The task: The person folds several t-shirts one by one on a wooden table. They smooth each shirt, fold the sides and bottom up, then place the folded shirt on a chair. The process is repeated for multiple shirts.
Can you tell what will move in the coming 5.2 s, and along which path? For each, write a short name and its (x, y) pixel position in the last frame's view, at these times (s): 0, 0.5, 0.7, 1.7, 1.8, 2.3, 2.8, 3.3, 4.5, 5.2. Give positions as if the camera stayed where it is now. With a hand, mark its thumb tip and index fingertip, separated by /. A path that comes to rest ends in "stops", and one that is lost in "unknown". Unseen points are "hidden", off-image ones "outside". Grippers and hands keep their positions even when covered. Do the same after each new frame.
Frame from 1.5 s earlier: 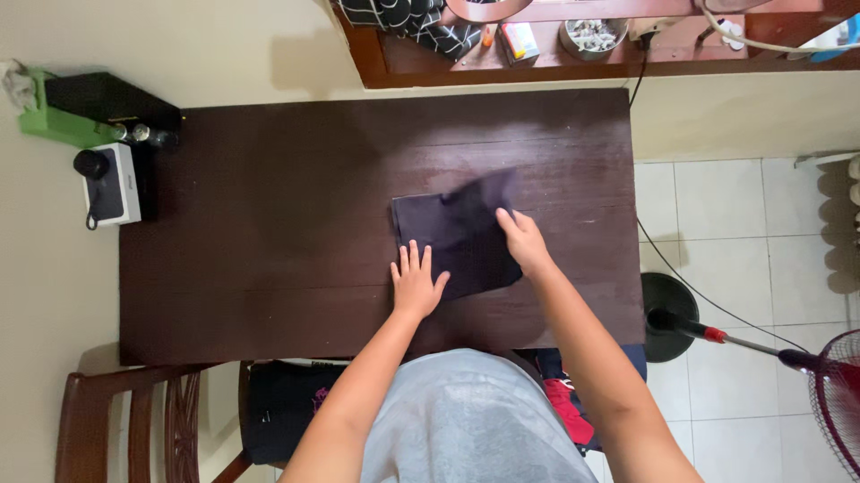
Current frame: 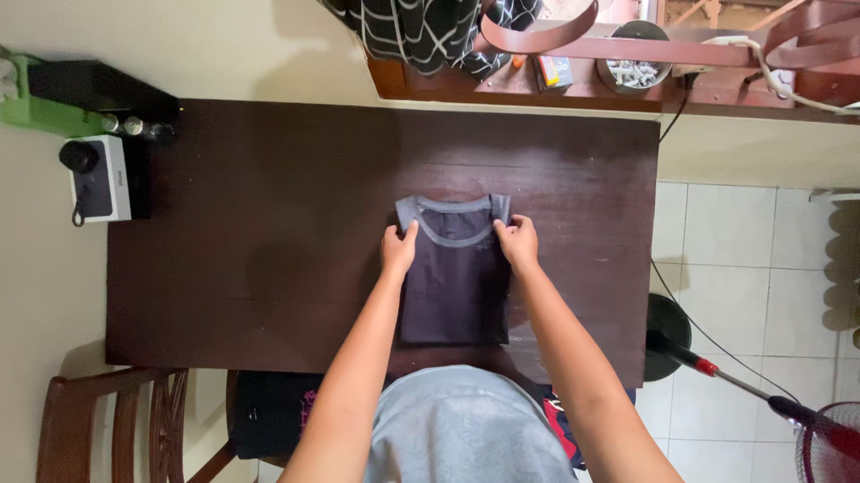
dark t-shirt with gray collar: (454, 271) (455, 270) (452, 269) (452, 269) (452, 269) (452, 270) (447, 292) (366, 383) (265, 469) (289, 429)
left hand: (416, 223)/(402, 228) (395, 198)/(390, 204) (436, 232)/(411, 201) (427, 304)/(395, 274) (431, 301)/(398, 274) (420, 280)/(406, 281) (407, 298)/(414, 294) (354, 393)/(351, 377) (278, 470)/(275, 460) (320, 439)/(302, 454)
right hand: (496, 223)/(513, 219) (515, 199)/(518, 203) (483, 231)/(502, 202) (488, 290)/(519, 267) (488, 292)/(515, 269) (488, 288)/(506, 280) (479, 283)/(480, 272) (379, 358)/(359, 335) (286, 423)/(261, 407) (326, 379)/(309, 352)

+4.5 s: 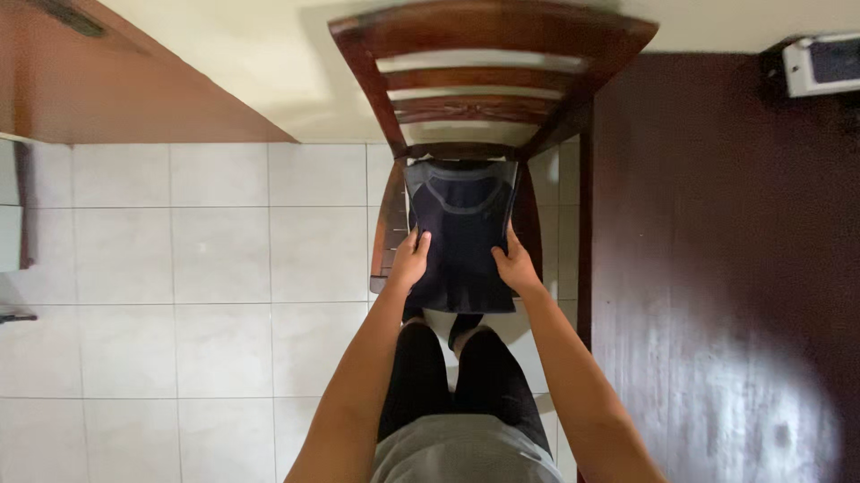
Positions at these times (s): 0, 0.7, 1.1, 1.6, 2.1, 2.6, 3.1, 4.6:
left hand: (427, 234)/(424, 221) (427, 257)/(403, 234) (451, 270)/(428, 240) (441, 224)/(422, 192) (520, 320)/(545, 281) (613, 477)/(660, 480) outside outside
right hand: (497, 248)/(506, 214) (493, 257)/(518, 235) (468, 270)/(485, 241) (486, 233)/(497, 206) (572, 358)/(596, 329) outside outside outside

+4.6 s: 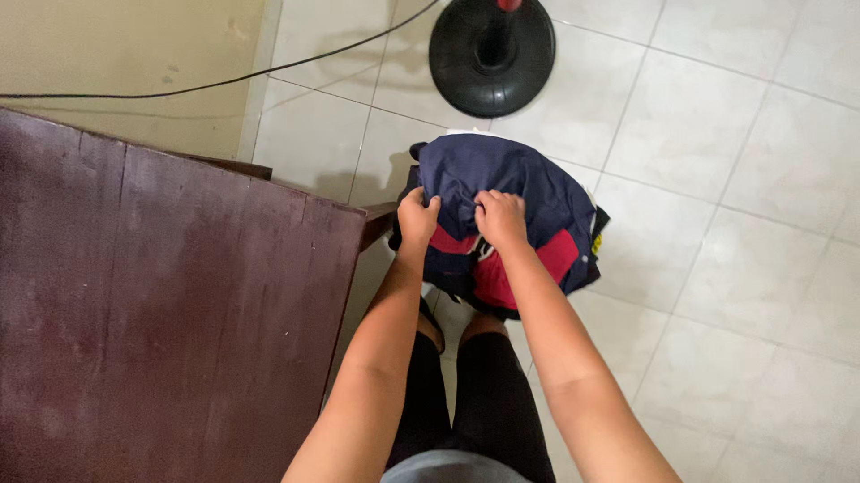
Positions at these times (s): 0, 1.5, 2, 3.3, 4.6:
navy t-shirt with red sleeves: (500, 212) outside outside outside outside
left hand: (437, 197)/(425, 186) outside outside outside outside
right hand: (477, 208)/(478, 202) outside outside outside outside

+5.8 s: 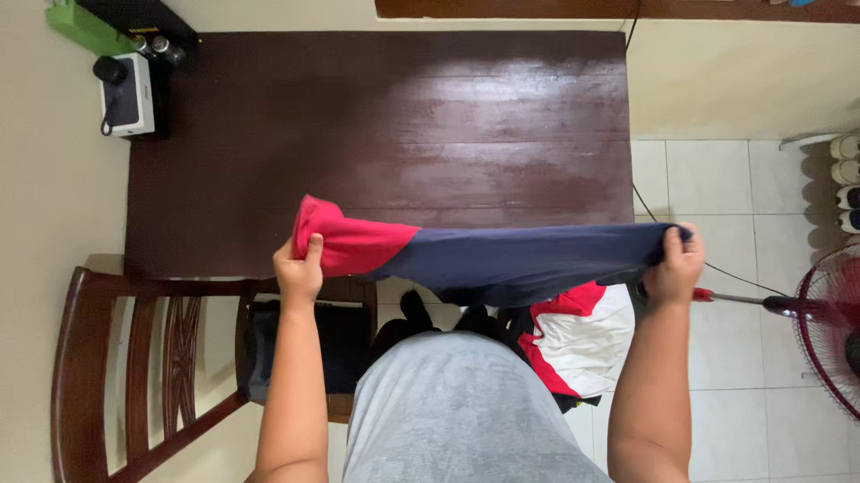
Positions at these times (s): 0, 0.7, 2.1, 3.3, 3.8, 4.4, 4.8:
navy t-shirt with red sleeves: (490, 259) (465, 212) stops
left hand: (317, 235)/(316, 230) (317, 132)/(322, 139) (397, 255)/(357, 225) (382, 176)/(353, 150) (487, 196)/(477, 160) (480, 167)/(466, 132) (483, 235)/(479, 201)
right hand: (669, 227)/(668, 228) (626, 159)/(625, 160) (533, 235)/(550, 204) (526, 211)/(536, 181) (501, 193)/(505, 162) (541, 160)/(563, 132) (483, 220)/(485, 191)

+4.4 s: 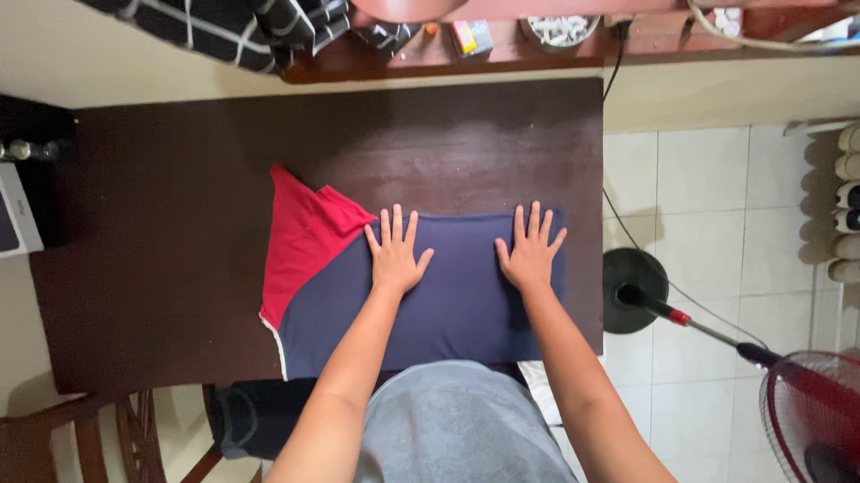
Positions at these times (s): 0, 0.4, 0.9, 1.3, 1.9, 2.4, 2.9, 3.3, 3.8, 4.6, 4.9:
navy t-shirt with red sleeves: (423, 286) (423, 286) (423, 286) (423, 286) (423, 286) (423, 286) (423, 286) (414, 287) (416, 293) (421, 301) (420, 307)
left hand: (429, 253)/(411, 214) (438, 321)/(431, 285) (320, 363)/(281, 338) (412, 358)/(398, 322) (318, 294)/(272, 279) (403, 294)/(381, 258) (304, 226)/(267, 214) (302, 181)/(292, 182) (268, 277)/(268, 258) (313, 287)/(313, 297) (294, 299)/(302, 291)
right hand: (499, 240)/(523, 207) (435, 311)/(436, 280) (514, 344)/(533, 314) (410, 356)/(405, 325) (503, 287)/(526, 253) (441, 291)/(441, 257) (531, 231)/(542, 208) (535, 213)/(541, 204) (545, 228)/(547, 227) (536, 261)/(545, 246) (549, 274)/(558, 257)

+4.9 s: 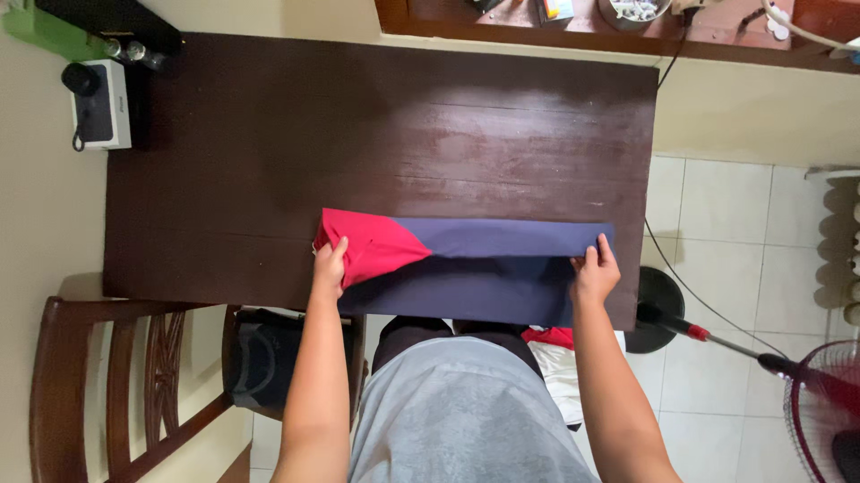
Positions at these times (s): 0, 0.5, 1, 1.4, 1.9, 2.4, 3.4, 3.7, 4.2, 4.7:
left hand: (343, 238)/(349, 235) (340, 259)/(348, 259) (332, 265)/(343, 261) (332, 272)/(328, 273) (488, 286)/(494, 255) (496, 295)/(472, 240) (327, 229)/(321, 221) (324, 231)/(321, 234) (326, 231)/(321, 234) (322, 231)/(314, 237)
right hand: (589, 247)/(598, 233) (572, 277)/(587, 264) (568, 290)/(591, 276) (579, 297)/(610, 288) (493, 286)/(501, 254) (553, 269)/(585, 241) (397, 265)/(390, 238) stops

